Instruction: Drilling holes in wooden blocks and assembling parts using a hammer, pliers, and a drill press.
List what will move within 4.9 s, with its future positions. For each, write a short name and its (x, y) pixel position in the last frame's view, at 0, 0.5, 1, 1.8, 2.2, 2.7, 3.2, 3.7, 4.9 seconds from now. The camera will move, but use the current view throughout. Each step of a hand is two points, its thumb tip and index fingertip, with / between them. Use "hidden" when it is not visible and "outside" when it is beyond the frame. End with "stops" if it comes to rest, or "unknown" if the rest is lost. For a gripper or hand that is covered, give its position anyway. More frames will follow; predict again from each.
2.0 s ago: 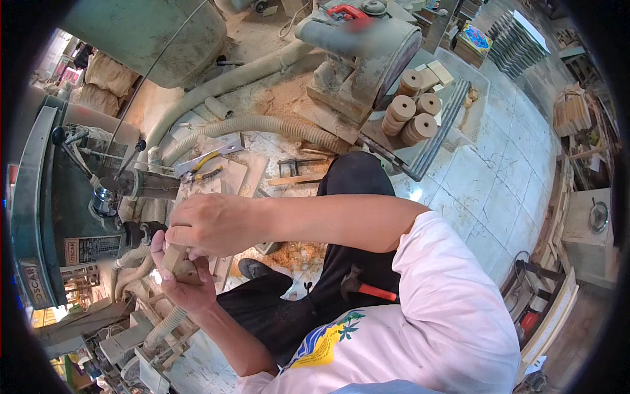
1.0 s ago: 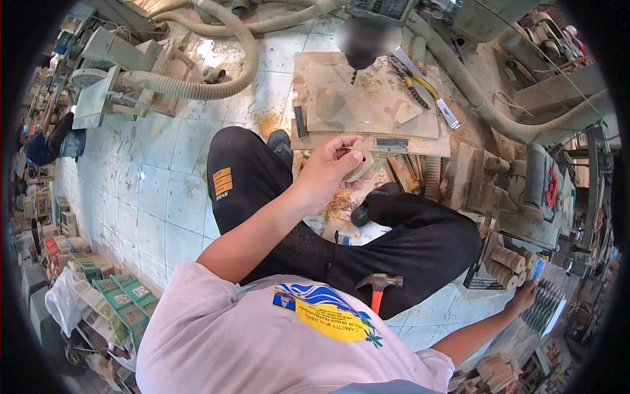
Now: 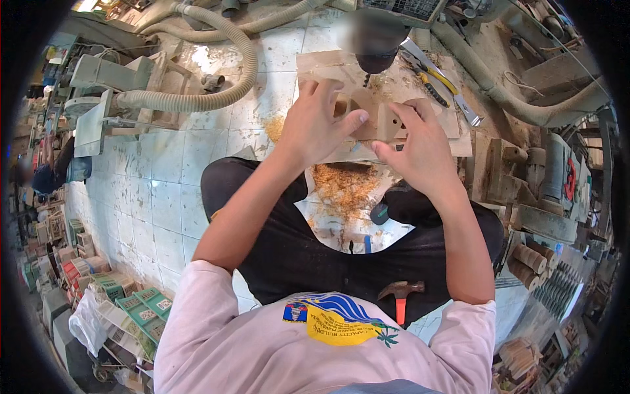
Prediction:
wedge-shaped wooden block with hole: (358, 110) (346, 101) (361, 99) (358, 104) (357, 107) (362, 98) (346, 100) (347, 100) (389, 129)
wedge-shaped wooden block with hole: (390, 123) (395, 112) (380, 109) (376, 112) (379, 114) (386, 109) (392, 116) (397, 116) hidden
left hand: (349, 109)/(339, 90) (344, 115)/(338, 85) (354, 120)/(353, 90) (347, 121)/(356, 88) (354, 124)/(358, 94) (360, 108)/(366, 80) (338, 114)/(339, 91) (351, 118)/(338, 86) (379, 111)/(386, 104)
right hand: (382, 146)/(394, 107) (387, 127)/(400, 99) (367, 127)/(389, 100) (360, 128)/(379, 94) (361, 134)/(382, 92) (368, 135)/(389, 88) (378, 135)/(398, 95) (389, 133)/(407, 95) (404, 119)/(407, 112)

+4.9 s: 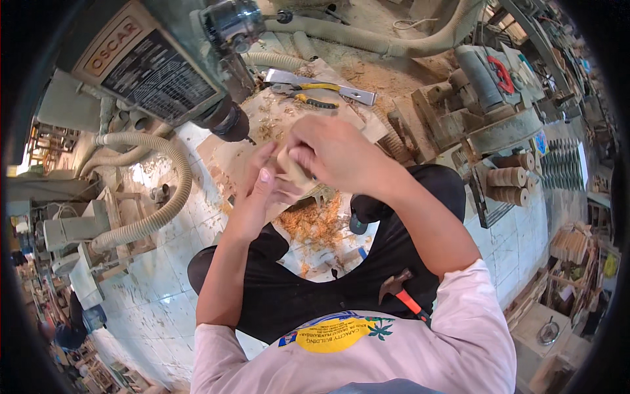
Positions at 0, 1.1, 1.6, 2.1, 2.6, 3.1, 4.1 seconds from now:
wedge-shaped wooden block with hole: (292, 169) (223, 175) (220, 176) (215, 185) (227, 195) (235, 191) (240, 198)
yellow-handled pliers: (311, 95) (300, 146) (252, 172) (257, 178) (260, 175) stops
left hand: (272, 163)/(281, 147) (185, 171)/(217, 140) (195, 183)/(208, 146) (178, 202)/(211, 153) (177, 183)/(229, 153) (188, 170)/(239, 154) (194, 168)/(251, 159)
right hand: (297, 153)/(298, 145) (297, 164)/(289, 140) (282, 181)/(252, 138) (277, 184)/(252, 158) (278, 174)/(251, 151) (282, 169)/(253, 147) (280, 165)/(257, 148)

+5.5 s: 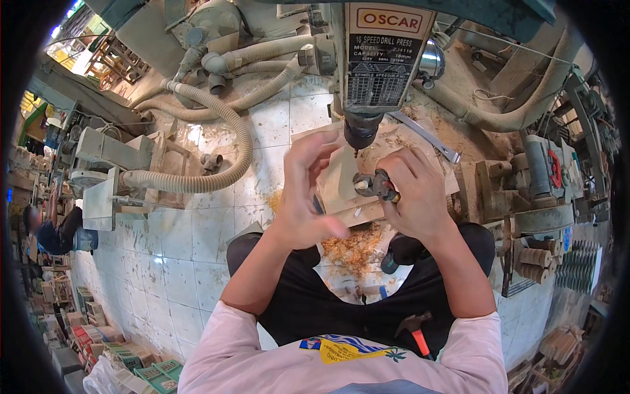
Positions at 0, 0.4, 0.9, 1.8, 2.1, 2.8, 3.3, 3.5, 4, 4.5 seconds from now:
wedge-shaped wooden block with hole: (341, 179) (355, 215) (356, 200) (331, 154) (333, 160) (352, 171) (353, 166) stops
wedge-shaped wooden block with hole: hidden hidden hidden (351, 176) (351, 176) (383, 183) (382, 178) (379, 178) (380, 174) hidden
yellow-handled pliers: (380, 186) (390, 197) (404, 188) (401, 142) (386, 151) stops
small black bar: (317, 205) (317, 205) (317, 205) (317, 205) (317, 205) (317, 205) (317, 205) (317, 212) (339, 173) (343, 174)
left hand: (348, 200)/(341, 158) (341, 181)/(368, 187) (369, 219)/(360, 172) (322, 160)/(318, 143) (334, 180)/(327, 147) (353, 192)/(346, 159) (314, 171)/(302, 164) (319, 196)/(308, 189) (345, 178)/(332, 156) (342, 192)/(336, 160)
right hand: (388, 194)/(381, 170) (397, 186)/(393, 168) (403, 186)/(399, 165) (388, 150)/(401, 140) (377, 167)/(389, 152) (387, 199)/(396, 169) (383, 184)/(391, 160) (381, 183)/(389, 161) (375, 177)/(382, 152) (356, 185)/(366, 149)

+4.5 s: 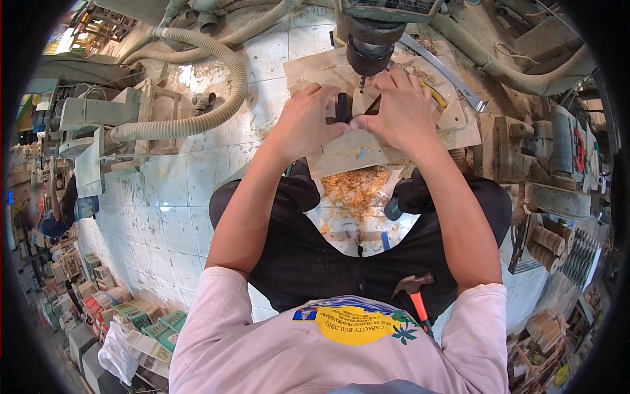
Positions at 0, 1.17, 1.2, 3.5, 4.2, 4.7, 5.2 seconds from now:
wedge-shaped wooden block with hole: (362, 101) (355, 107) (357, 105) (355, 89) (355, 89) (357, 85) (359, 83)
small black bar: (342, 107) (342, 92) (344, 91) (340, 82) stops
left hand: (342, 129)/(336, 93) (341, 110)/(340, 91) (342, 109)/(342, 91) (354, 104)/(348, 75) (349, 107)/(340, 75) (341, 101)/(334, 89) (342, 84)/(340, 80)
right hand: (359, 123)/(372, 82) (364, 127)/(371, 113) (365, 125)/(372, 110) unknown

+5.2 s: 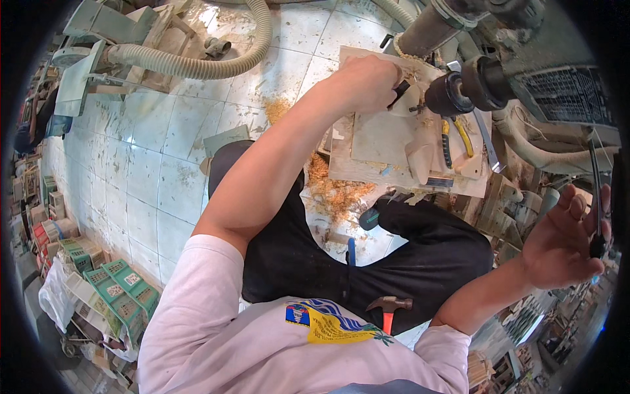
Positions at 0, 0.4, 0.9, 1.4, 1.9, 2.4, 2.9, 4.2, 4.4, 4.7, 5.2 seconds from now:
wedge-shaped wooden block with hole: (408, 99) (402, 103) (402, 102) (398, 99) (394, 98) (393, 96) (391, 94) (406, 96) (408, 98) (410, 101) (413, 107)
claw hammer with orange handle: (388, 318) (388, 318) (388, 318) (388, 318) (388, 318) (388, 318) (397, 317) (454, 108) (469, 113) (471, 193) (421, 115)
small black bar: (398, 94) (397, 89) (393, 94) (386, 90) (384, 87) (382, 87) (380, 87) (393, 90) (396, 91) (399, 93) (406, 96)
left hand: (388, 92)/(385, 86) (393, 96)/(381, 89) (387, 90)/(381, 86) (387, 91)/(375, 79) (381, 87)/(365, 77) (366, 65)/(356, 62) (385, 88)/(367, 75) (384, 91)/(376, 83) (383, 90)/(377, 85) (385, 94)/(379, 83) (398, 93)/(382, 44)
right hand: (596, 276)/(608, 226) (595, 277)/(609, 224) (592, 277)/(605, 223) (602, 272)/(613, 213) (504, 144)/(505, 135) (496, 277)/(495, 278) (391, 342)/(400, 329) (463, 136)/(462, 110) (474, 146)/(478, 114) (459, 242)/(478, 209) (407, 176)/(427, 138)

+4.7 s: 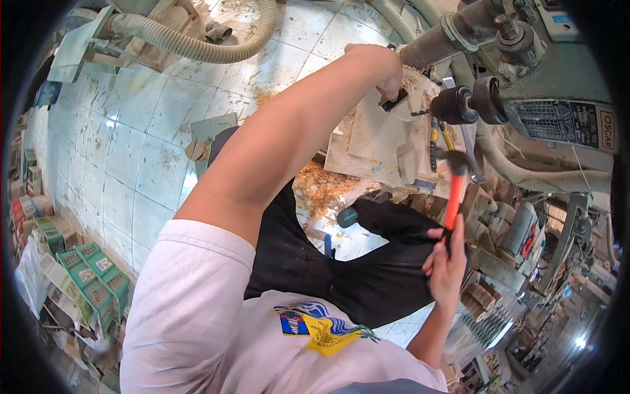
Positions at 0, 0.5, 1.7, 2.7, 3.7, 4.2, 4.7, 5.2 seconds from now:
claw hammer with orange handle: (454, 197) (417, 121) (418, 126) (439, 134) (438, 139) (439, 140) (427, 134) (438, 141)
left hand: (382, 99)/(376, 88) (394, 99)/(386, 53) (395, 104)/(385, 82) (388, 108)/(372, 73) stops
right hand: (440, 240)/(459, 211) (398, 175)/(421, 143) (395, 174)/(418, 149) (439, 170)/(446, 148) (434, 173)/(443, 153) (430, 172)/(441, 151) (425, 169)/(437, 146) (429, 175)/(438, 155)

